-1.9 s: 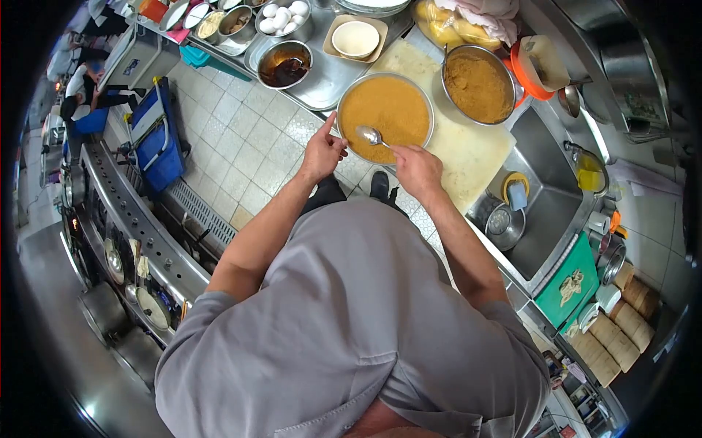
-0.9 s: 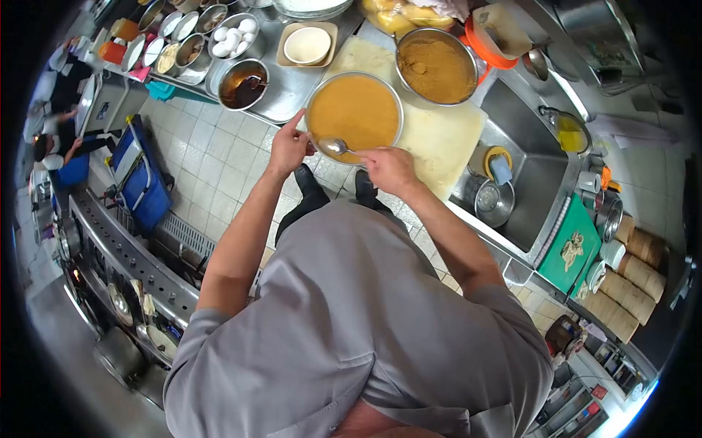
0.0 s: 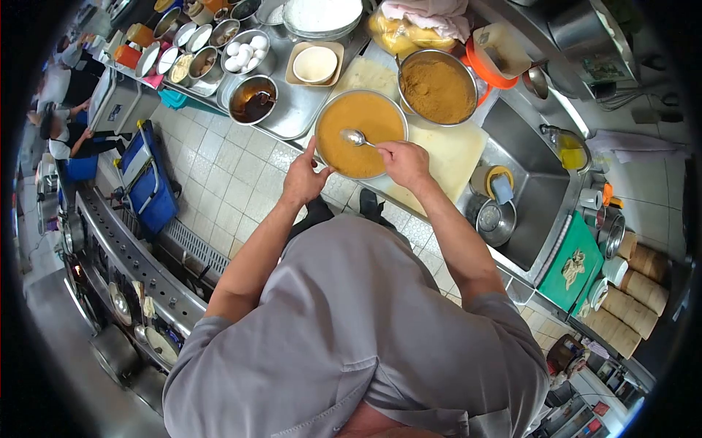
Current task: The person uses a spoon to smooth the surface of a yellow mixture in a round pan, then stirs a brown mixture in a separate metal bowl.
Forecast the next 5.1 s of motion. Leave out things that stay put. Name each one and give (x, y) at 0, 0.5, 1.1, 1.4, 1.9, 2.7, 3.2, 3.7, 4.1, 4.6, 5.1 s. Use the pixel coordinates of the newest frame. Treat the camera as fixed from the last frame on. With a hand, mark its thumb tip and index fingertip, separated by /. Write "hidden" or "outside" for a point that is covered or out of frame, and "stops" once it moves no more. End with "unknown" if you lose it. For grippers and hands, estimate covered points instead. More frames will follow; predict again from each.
round metal pan of yellow mixture: (361, 134) (360, 134) (360, 134) (360, 134) (359, 133) (350, 136) stops
shiny metal spoon: (364, 141) (382, 147) (374, 167) (367, 168) (349, 146) (360, 110) (368, 146) (358, 166) (348, 165) (335, 145) (344, 125)
left hand: (332, 170)/(312, 134) (326, 165)/(309, 127) (331, 170)/(314, 129) (330, 170)/(312, 129) (331, 170)/(313, 127) (311, 160)/(309, 116) (315, 170)/(301, 134) (319, 167)/(303, 129) stops
right hand: (383, 151)/(379, 149) (403, 155)/(401, 152) (394, 172)/(392, 169) (388, 173)/(384, 170) (368, 150)/(366, 149) (379, 119)/(372, 115) (388, 158)/(383, 155) (378, 173)/(375, 171) (369, 174)/(363, 170) (350, 156)/(347, 154) (361, 134)/(357, 131)

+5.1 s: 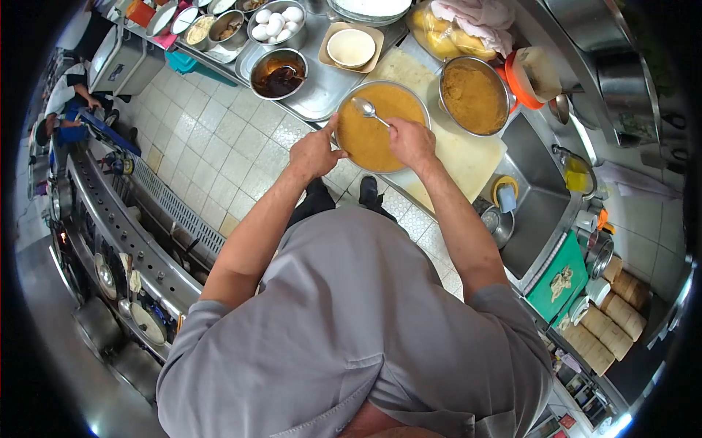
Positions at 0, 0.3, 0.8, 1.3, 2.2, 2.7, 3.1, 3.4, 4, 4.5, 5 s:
shiny metal spoon: (375, 116) (390, 107) (417, 112) (387, 119) (394, 117) (405, 130) (366, 151) (360, 149) (388, 113) (403, 106) (391, 131)
left hand: (344, 156)/(335, 114) (344, 156)/(334, 114) (343, 156)/(335, 114) (342, 153)/(334, 111) (342, 147)/(323, 122) (349, 155)/(327, 124) (349, 160)/(328, 117) (349, 160)/(328, 117) (348, 159)/(329, 118) (336, 119)/(329, 91) (340, 139)/(327, 105)
right hand: (392, 129)/(388, 124) (406, 120)/(401, 115) (427, 130)/(424, 123) (402, 134)/(397, 127) (408, 138)/(406, 134) (410, 155)/(397, 155) (383, 166)/(377, 157) (374, 166)/(369, 158) (398, 130)/(395, 125) (412, 120)/(410, 115) (403, 147)/(402, 141)

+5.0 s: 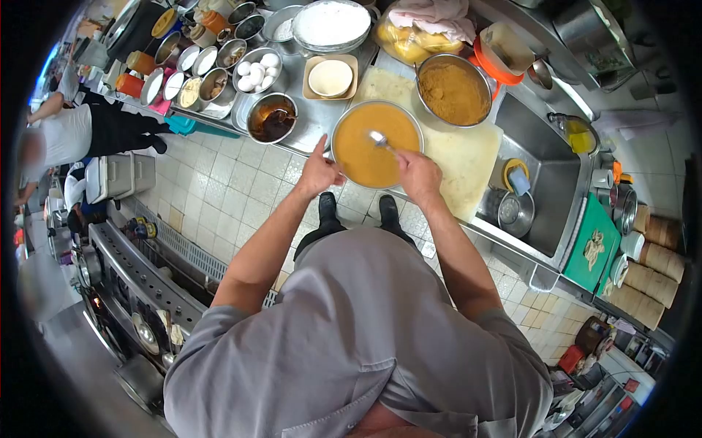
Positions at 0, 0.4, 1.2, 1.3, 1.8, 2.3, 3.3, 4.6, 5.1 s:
shiny metal spoon: (386, 146) (379, 138) (361, 136) (365, 126) (352, 143) (361, 168) (363, 130) (387, 147) (392, 137)
left hand: (341, 165)/(323, 137) (342, 164)/(329, 132) (347, 174)/(328, 139) (347, 175)/(328, 140) (346, 175)/(328, 140) (346, 174)/(328, 139) (348, 177)/(330, 135) (349, 177)/(331, 130) (343, 172)/(336, 123)
right hand: (400, 157)/(399, 153) (389, 155)/(388, 152) (368, 152)/(366, 148) (366, 146)/(364, 140) (357, 159)/(355, 152) (376, 181)/(369, 174) (384, 133)/(380, 131) (410, 151)/(405, 147) (412, 148)/(409, 148)

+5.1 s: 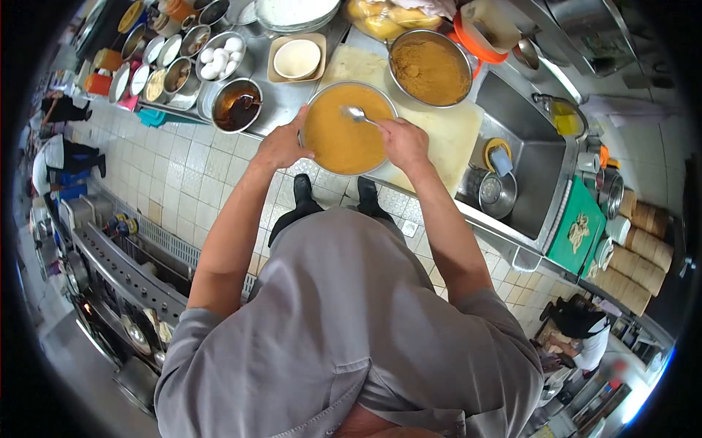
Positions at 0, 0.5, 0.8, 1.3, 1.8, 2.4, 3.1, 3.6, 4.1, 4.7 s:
shiny metal spoon: (363, 118) (391, 121) (374, 136) (328, 136) (341, 141) (352, 139) (339, 145) (361, 157) (343, 126) (356, 127)
left hand: (311, 158)/(303, 106) (310, 158)/(304, 103) (307, 151)/(307, 103) (306, 146)/(301, 117) (310, 162)/(298, 131) (309, 136)/(303, 107) (308, 141)/(306, 110) (320, 161)/(301, 121) stops
right hand: (384, 130)/(381, 130) (403, 138)/(398, 132) (392, 153)/(385, 150) (347, 146)/(342, 143) (365, 145)/(357, 142) (373, 144)/(368, 143) (360, 146)/(355, 144) (383, 165)/(380, 163) (363, 132)/(361, 132) (372, 140)/(371, 136)

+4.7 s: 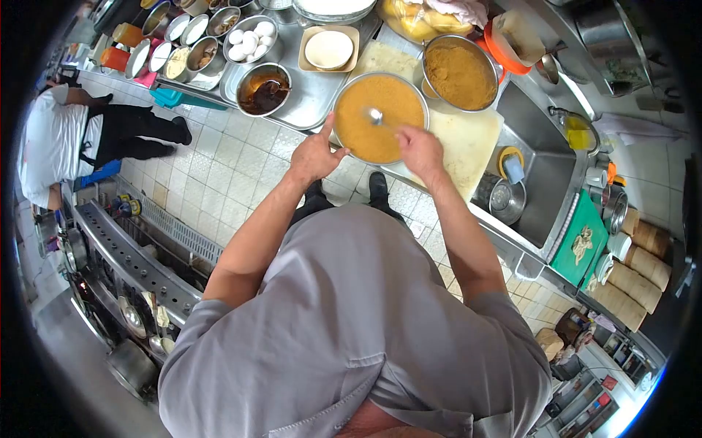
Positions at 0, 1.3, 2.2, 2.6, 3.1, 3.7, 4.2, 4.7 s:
shiny metal spoon: (384, 123) (398, 113) (363, 116) (359, 120) (365, 117) (366, 134) (365, 150) (360, 130)
left hand: (346, 153)/(329, 113) (331, 118)/(328, 103) (349, 156)/(328, 116) (350, 156)/(328, 117) (345, 145)/(332, 107) (340, 140)/(334, 107) (343, 146)/(334, 111) (343, 145)/(333, 111)
right hand: (399, 136)/(397, 133) (411, 131)/(411, 128) (372, 135)/(367, 129) (368, 137)/(364, 128) (371, 135)/(368, 125) (382, 149)/(375, 141) (378, 167)/(373, 158) (371, 148)/(364, 138)

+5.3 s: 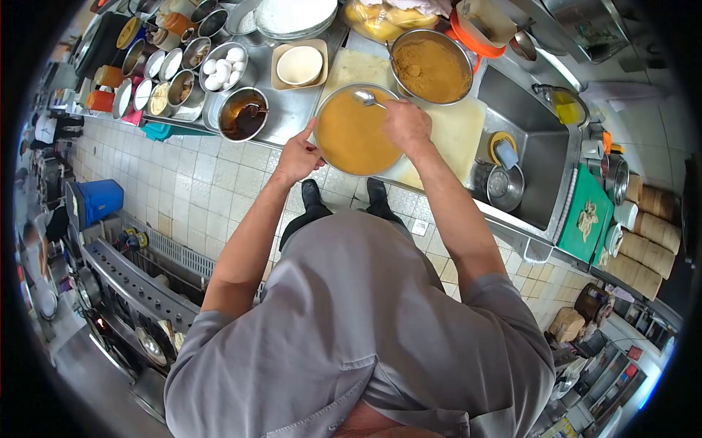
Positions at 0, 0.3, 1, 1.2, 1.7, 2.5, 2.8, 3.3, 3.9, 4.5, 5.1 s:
shiny metal spoon: (374, 102) (395, 113) (381, 139) (361, 131) (364, 154) (346, 118) (357, 153) (362, 148) (369, 158) (363, 151) (363, 151)
metal bowl of brown mixture: (431, 67) (431, 67) (431, 67) (431, 67) (431, 67) (431, 67) (431, 67) (431, 67) (431, 67) (431, 67) (453, 108)
paste-coated metal spoon: (391, 53) (391, 53) (391, 53) (391, 53) (391, 53) (391, 53) (391, 53) (391, 53) (391, 53) (431, 84) (468, 120)
left hand: (322, 150)/(312, 120) (321, 150)/(312, 120) (316, 136)/(312, 109) (328, 156)/(309, 127) (315, 133)/(312, 105) (329, 160)/(307, 132) (313, 142)/(304, 114) (320, 158)/(301, 128) (306, 124)/(310, 106) (349, 100)/(346, 81) (439, 71)/(438, 73)
right hand: (393, 117)/(388, 114) (409, 134)/(406, 129) (391, 166)/(382, 155) (379, 149)/(374, 142) (386, 154)/(378, 153) (360, 131)/(355, 127) (375, 153)/(371, 152) (384, 147)/(380, 147) (385, 152)/(382, 151) (380, 49)/(385, 49) (491, 127)/(486, 124)

